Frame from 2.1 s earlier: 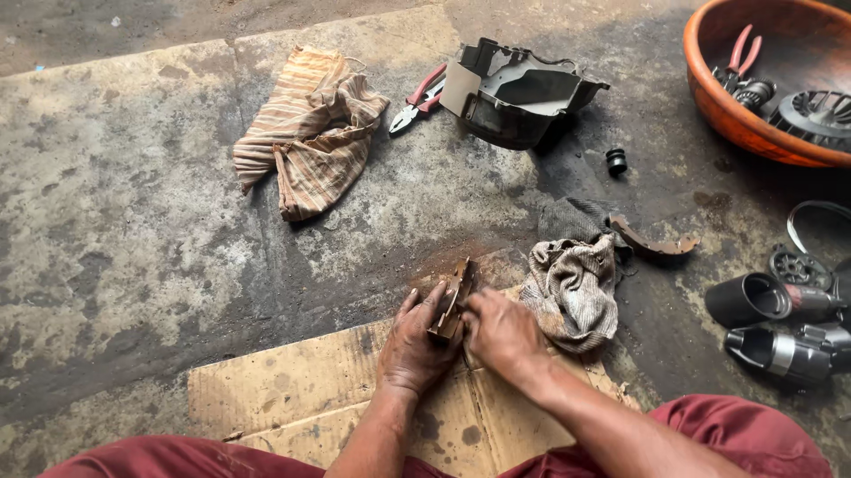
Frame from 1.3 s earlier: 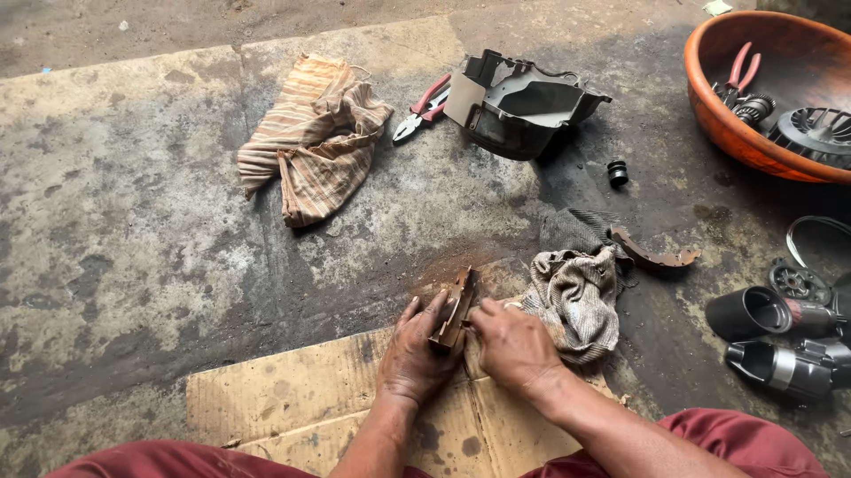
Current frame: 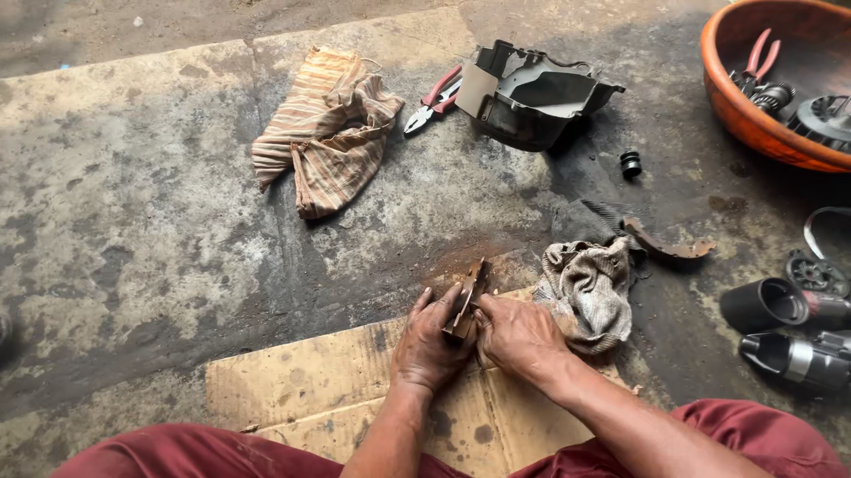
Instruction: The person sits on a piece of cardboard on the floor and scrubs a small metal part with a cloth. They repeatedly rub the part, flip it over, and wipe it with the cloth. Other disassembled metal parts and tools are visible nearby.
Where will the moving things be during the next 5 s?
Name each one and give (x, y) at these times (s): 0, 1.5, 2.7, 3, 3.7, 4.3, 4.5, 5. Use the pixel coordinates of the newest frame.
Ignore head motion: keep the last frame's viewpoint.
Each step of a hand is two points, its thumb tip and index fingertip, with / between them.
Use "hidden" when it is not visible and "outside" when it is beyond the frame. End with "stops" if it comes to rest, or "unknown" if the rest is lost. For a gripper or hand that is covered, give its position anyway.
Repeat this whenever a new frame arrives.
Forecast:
small scraper blade with white grip: (473, 307) hidden (483, 287) (474, 300) (479, 300) (472, 307) (475, 302) (483, 291)

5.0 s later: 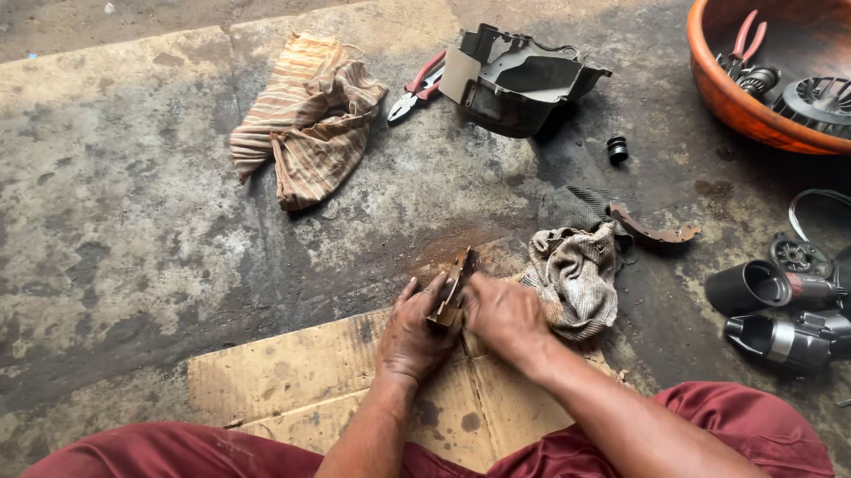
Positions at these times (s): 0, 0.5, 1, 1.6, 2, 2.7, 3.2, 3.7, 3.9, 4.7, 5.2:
small scraper blade with white grip: (472, 282) (480, 270) (470, 281) (483, 290) (468, 290) (475, 306) (473, 300) (470, 290) (468, 302) stops
right hand: (470, 287)/(479, 302) (489, 281)/(480, 273) (462, 292)/(463, 289) (474, 300)/(473, 291) (464, 301)/(463, 299) (460, 297)/(458, 291) (462, 296)/(462, 297) (460, 296)/(459, 286) (457, 289)/(455, 283) (463, 300)/(459, 292) (463, 298)/(460, 295)

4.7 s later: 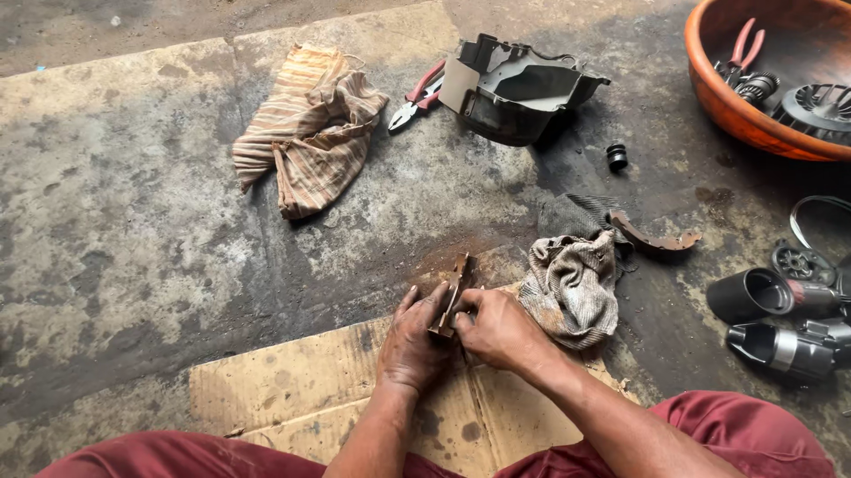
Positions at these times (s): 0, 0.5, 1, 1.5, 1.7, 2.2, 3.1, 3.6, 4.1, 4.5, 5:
small scraper blade with white grip: (467, 313) (467, 313) (459, 324) (466, 320) (470, 309) (477, 310) (471, 297) (473, 307) (469, 313) (473, 296) (464, 302)

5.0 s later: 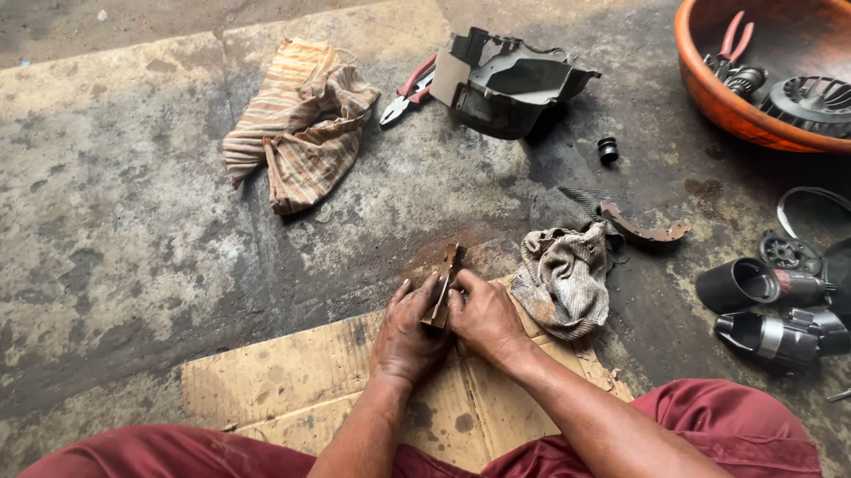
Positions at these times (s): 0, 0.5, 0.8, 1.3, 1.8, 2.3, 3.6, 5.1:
small scraper blade with white grip: (459, 293) (478, 273) (475, 276) (475, 272) (464, 277) (461, 288) (463, 282) (470, 272)
right hand: (453, 295)/(454, 292) (477, 285)/(462, 275) (453, 296)/(446, 295) (466, 295)/(451, 288) (470, 277)/(470, 269) (467, 283)/(468, 286) stops

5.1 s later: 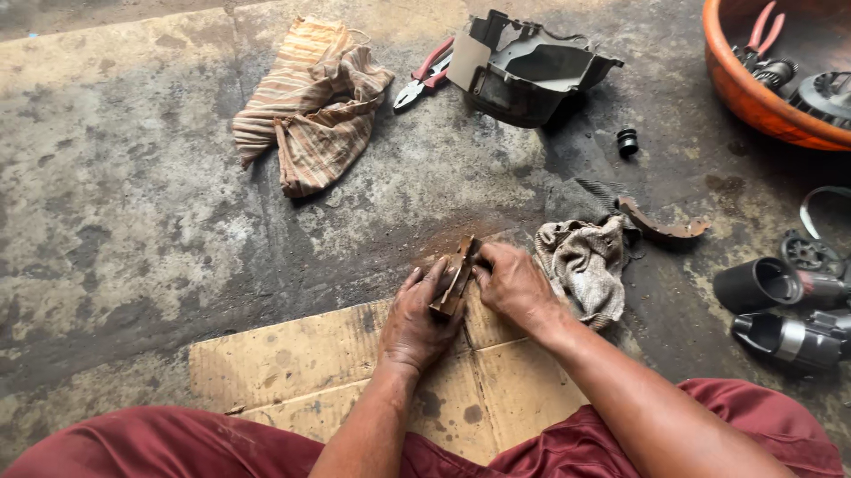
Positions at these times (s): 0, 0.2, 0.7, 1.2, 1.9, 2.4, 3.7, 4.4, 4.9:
rusty curved brake shoe: (455, 278) (452, 279) (453, 283) (449, 278) (448, 275) (449, 278) (453, 276) (457, 234) (434, 250)
small scraper blade with white grip: (479, 263) (477, 261) (467, 291) (458, 294) (463, 278) (490, 262) (497, 254) (520, 224) (511, 222)
left hand: (459, 305)/(444, 256) (460, 305)/(444, 256) (459, 303)/(443, 253) (458, 305)/(442, 255) (458, 307)/(444, 255) (460, 303)/(444, 255) (460, 302)/(445, 254) (426, 248)/(458, 221) (451, 268)/(425, 235)
right hand: (473, 275)/(474, 274) (471, 269)/(472, 273) (470, 277)/(472, 282) (462, 279)/(464, 279) (462, 284)/(463, 279) (486, 278)/(465, 274) (484, 270)/(474, 265) (524, 221)/(522, 224) (517, 222)/(510, 224)

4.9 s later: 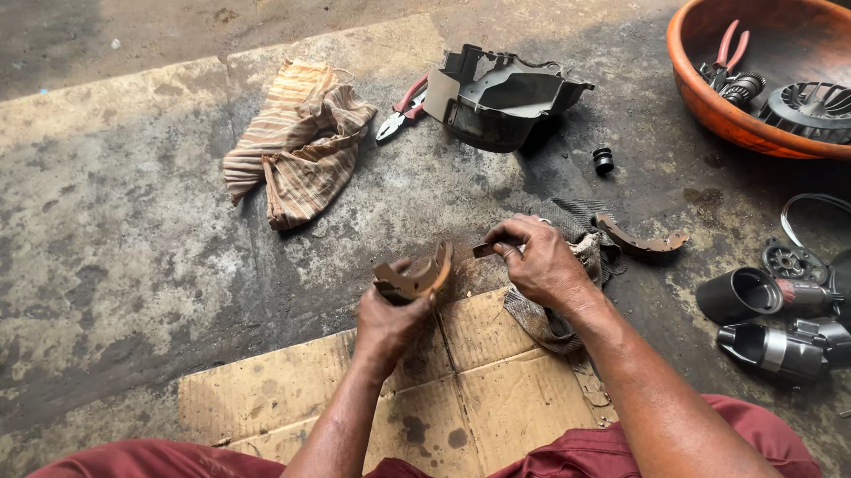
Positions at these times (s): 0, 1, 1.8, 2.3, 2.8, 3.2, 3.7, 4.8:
rusty curved brake shoe: (418, 279) (432, 300) (432, 307) (428, 303) stops
small scraper blade with white grip: (489, 248) hidden hidden (451, 295) (452, 289) (454, 286) (456, 282) (435, 305)
left hand: (433, 295)/(409, 264) (430, 320)/(420, 283) (433, 322)/(418, 284) (431, 321)/(416, 282) stops
right hand: (495, 249)/(489, 250) (461, 296)/(461, 308) (458, 307)/(460, 320) (455, 307)/(459, 318) (453, 304)/(456, 309) (454, 299)/(460, 316) (449, 296)/(452, 304) (446, 294)/(453, 301)

